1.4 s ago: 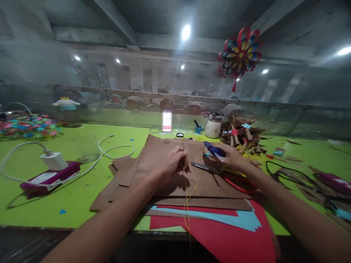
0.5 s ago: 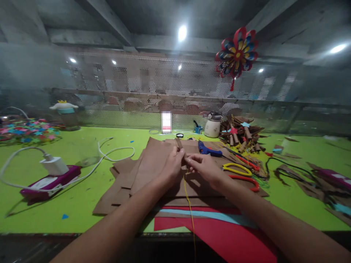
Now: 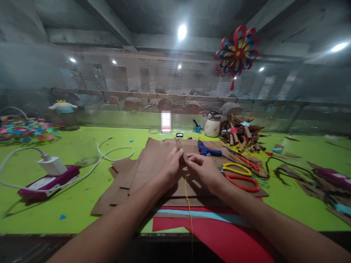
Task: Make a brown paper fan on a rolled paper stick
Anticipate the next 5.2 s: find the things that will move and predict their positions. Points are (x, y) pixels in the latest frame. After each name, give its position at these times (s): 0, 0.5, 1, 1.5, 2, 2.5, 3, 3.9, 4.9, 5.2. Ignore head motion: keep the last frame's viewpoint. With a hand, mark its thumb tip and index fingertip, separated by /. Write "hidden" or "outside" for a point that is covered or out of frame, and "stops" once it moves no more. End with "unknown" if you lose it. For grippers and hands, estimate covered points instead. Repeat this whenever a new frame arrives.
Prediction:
pleated brown paper fan: (182, 152) (181, 153) (184, 154) (178, 153) (180, 152) (187, 159) (189, 160) (188, 157) (188, 164) (187, 157)
long yellow string: (188, 203) (188, 202) (190, 203) (188, 202) (189, 202) (193, 208) stops
left hand: (185, 150)/(183, 154) (184, 149)/(183, 153) (189, 150)/(184, 156) (180, 147)/(180, 150) (182, 146)/(187, 153) (190, 153)/(193, 161) (193, 154)/(195, 161) (191, 153)/(188, 155) (192, 158)/(194, 162) (189, 155)/(197, 164)
right hand: (184, 161)/(185, 166) (187, 159)/(183, 163) (185, 155)/(182, 159) (184, 167)/(180, 161) (207, 144)/(209, 157) (209, 141)/(210, 153) (203, 153)/(202, 139) (191, 168)/(189, 148) (203, 163)/(192, 155) (202, 159)/(198, 158)

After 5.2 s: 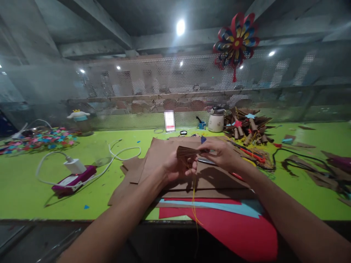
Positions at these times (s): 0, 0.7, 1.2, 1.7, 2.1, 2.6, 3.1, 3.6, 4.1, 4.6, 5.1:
pleated brown paper fan: (188, 153) (202, 132) (189, 146) (198, 137) (186, 146) (186, 144) (170, 143) (167, 148) (160, 153) (170, 148) (176, 137)
scissors with yellow and red handles: (221, 165) (221, 165) (221, 165) (221, 165) (221, 165) (221, 165) (221, 165) (226, 165) (183, 152) (175, 153) (176, 150)
long yellow string: (194, 200) (193, 188) (195, 201) (195, 194) (195, 197) (197, 193) (200, 190) (194, 189) (192, 191) (198, 187) (207, 192)
left hand: (189, 151)/(196, 159) (178, 140)/(183, 145) (180, 138)/(183, 147) (181, 147)/(183, 148) (179, 138)/(183, 137) (189, 145)/(191, 144) (170, 141)/(172, 142) (171, 146)/(169, 147) (165, 152)/(163, 155) (176, 146)/(177, 148) (181, 133)/(182, 138)
right hand: (202, 154)/(197, 154) (208, 139)/(206, 142) (195, 151)/(196, 156) (204, 141)/(203, 146) (189, 154)/(188, 154) (187, 156)/(188, 160) (206, 142)/(207, 146) (238, 171)/(225, 163) (194, 159)/(187, 148) (184, 155)/(182, 156) (184, 158)/(179, 155)

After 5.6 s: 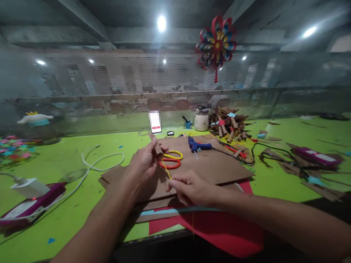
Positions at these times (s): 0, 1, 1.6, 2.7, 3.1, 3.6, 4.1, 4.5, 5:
pleated brown paper fan: (157, 146) (156, 147) (158, 150) (171, 152) (179, 161) (182, 160) (181, 163) (184, 162) (187, 167)
long yellow string: (169, 176) (182, 215) (181, 198) (183, 198) (178, 199) (178, 201) (183, 203) (182, 203) (180, 207)
left hand: (157, 140)/(161, 144) (155, 142)/(159, 145) (163, 147)/(164, 149) (173, 148)/(179, 148) (180, 159)/(186, 165) (183, 159)/(186, 165) (182, 160)/(186, 167) (183, 161)/(187, 165) (192, 165)/(191, 173)
right hand: (169, 182)/(170, 194) outside (262, 212)/(260, 211) (193, 141)/(193, 145) (207, 129)/(206, 133) (210, 128)/(209, 132) (209, 130)/(208, 134) (211, 126)/(212, 128) (204, 131)/(209, 134)

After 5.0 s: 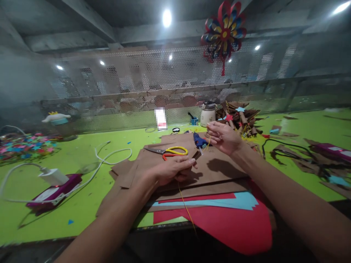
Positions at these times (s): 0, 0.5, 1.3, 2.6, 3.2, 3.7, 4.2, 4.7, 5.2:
pleated brown paper fan: (190, 161) (191, 161) (190, 164) (160, 145) (167, 143) (183, 148) (184, 157) (177, 151) (176, 153)
long yellow string: (183, 199) (183, 199) (187, 198) (183, 195) (179, 193) (177, 193) (180, 193) (180, 190) (180, 187)
left hand: (195, 159)/(194, 168) (196, 160)/(190, 169) (196, 162)/(189, 170) (166, 139)/(168, 139) (173, 141)/(176, 139) (190, 154)/(189, 158) (190, 154)/(193, 160) (179, 151)/(183, 154) (179, 151)/(182, 155)
right hand: (208, 125)/(213, 129) (206, 127)/(212, 129) (215, 124)/(223, 124) (221, 218)/(219, 225) outside/(243, 262) (185, 139)/(184, 151) (185, 147)/(186, 147) (172, 137)/(174, 137) (168, 135)/(169, 134)

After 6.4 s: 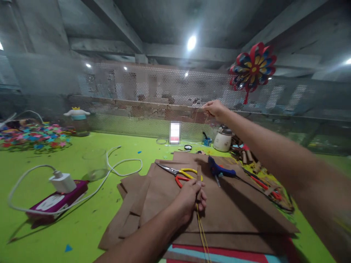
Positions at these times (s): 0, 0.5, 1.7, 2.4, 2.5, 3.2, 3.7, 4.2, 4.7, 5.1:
pleated brown paper fan: (199, 180) (185, 164) (205, 174) (210, 175) (211, 175) (211, 177) (208, 180) (211, 181) (215, 180) (218, 181)
long yellow string: (202, 232) (199, 229) (206, 242) (211, 248) (211, 250) (211, 251) (208, 249) (208, 249) (208, 252) (211, 258)
short thin yellow string: (207, 126) (222, 186) (223, 215) (230, 223) (230, 224) (230, 217) (232, 217) (228, 206) (230, 199) (235, 200)
left hand: (202, 182)/(204, 185) (190, 166)/(193, 166) (214, 183)/(210, 181) (218, 186)/(218, 181) (217, 185)/(218, 182) (217, 187)/(216, 188) (213, 187)/(212, 190) (215, 189)/(214, 192) (217, 191)/(215, 197) (221, 192)/(221, 197)
right hand: (201, 109)/(201, 110) (215, 169)/(214, 170) (210, 181)/(210, 186) (217, 179)/(214, 178) (218, 179)/(215, 178) (214, 179)/(215, 181) (220, 187)/(219, 181) (222, 179)/(219, 180) (223, 174)/(223, 171) (226, 171)/(222, 168)

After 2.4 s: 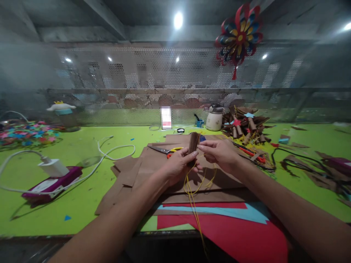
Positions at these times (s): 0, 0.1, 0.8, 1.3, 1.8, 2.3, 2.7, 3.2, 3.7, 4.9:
pleated brown paper fan: (193, 146) (193, 146) (194, 148) (192, 152) (195, 152) (199, 151) (201, 151) (201, 150) (204, 155) (200, 157)
long yellow string: (193, 204) (193, 205) (194, 206) (192, 206) (192, 206) (192, 208) (192, 211) (189, 208) (189, 207) (179, 214)
short thin yellow string: (210, 183) (210, 183) (212, 179) (212, 177) (211, 171) (213, 166) (218, 166) (219, 168) (221, 172) (220, 174)
left hand: (199, 154)/(201, 151) (199, 153)/(201, 152) (199, 155)/(199, 157) (197, 157)/(197, 160) (199, 159)/(199, 162) (201, 160)/(199, 165) (203, 159)/(203, 164) (202, 158)/(202, 165) (205, 163)/(208, 164) (213, 165)/(213, 163)
right hand: (198, 147)/(197, 149) (199, 147)/(198, 149) (197, 149)/(199, 152) (200, 154)/(202, 151) (205, 149)/(203, 150) (206, 144)/(207, 143) (209, 142)/(206, 141) (211, 149)/(201, 138) (215, 149)/(210, 148) (207, 152)/(205, 153)

